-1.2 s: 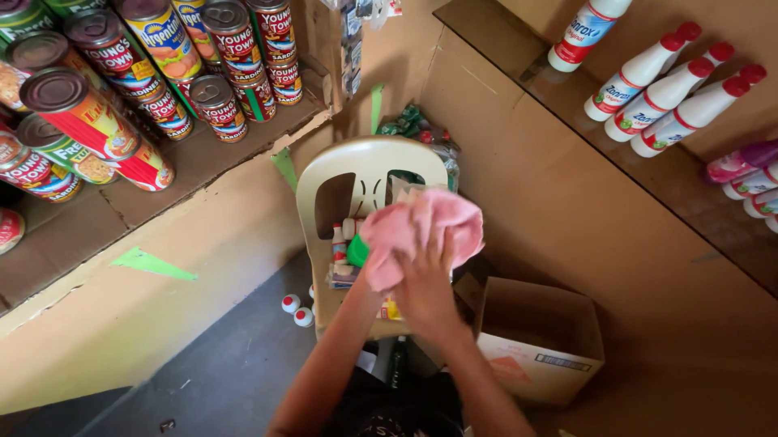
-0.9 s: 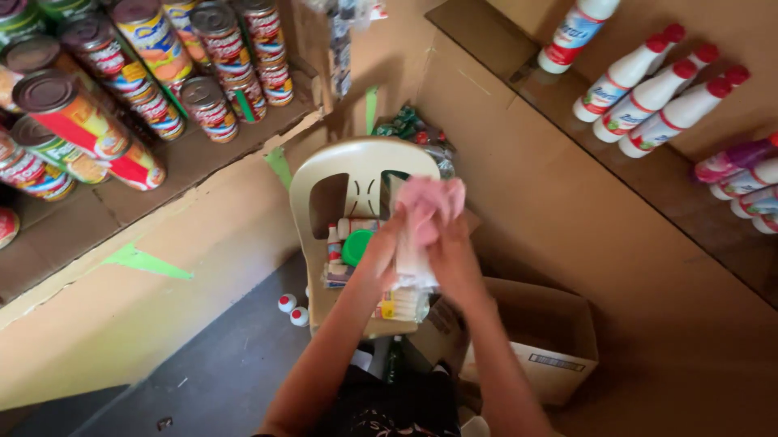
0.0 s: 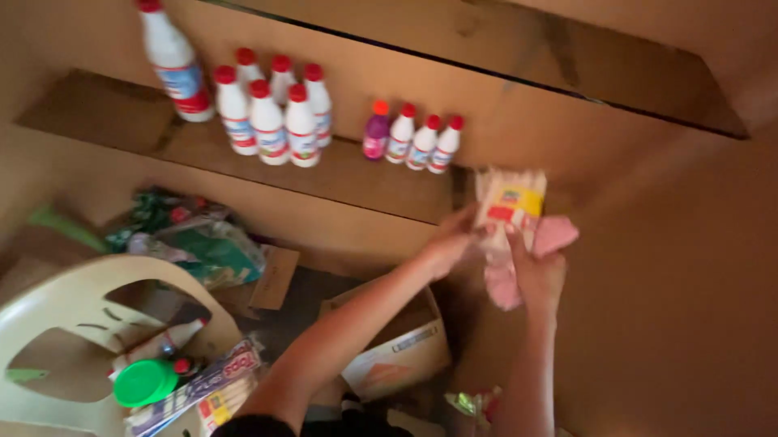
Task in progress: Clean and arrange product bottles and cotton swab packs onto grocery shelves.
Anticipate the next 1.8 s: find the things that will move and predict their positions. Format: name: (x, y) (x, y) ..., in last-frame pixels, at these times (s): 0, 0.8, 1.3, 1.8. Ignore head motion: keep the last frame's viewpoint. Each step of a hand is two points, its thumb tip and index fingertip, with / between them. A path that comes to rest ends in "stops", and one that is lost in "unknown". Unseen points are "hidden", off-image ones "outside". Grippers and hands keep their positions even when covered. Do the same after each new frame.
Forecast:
pink cleaning cloth: (525, 255) (537, 227) (367, 303) (296, 374)
left hand: (491, 231)/(494, 211) (493, 210)/(472, 186) (320, 342)/(328, 309) (263, 415)/(267, 404)
right hand: (513, 232)/(521, 235) (519, 242)/(532, 212) (372, 328)/(362, 295) (309, 386)/(288, 368)

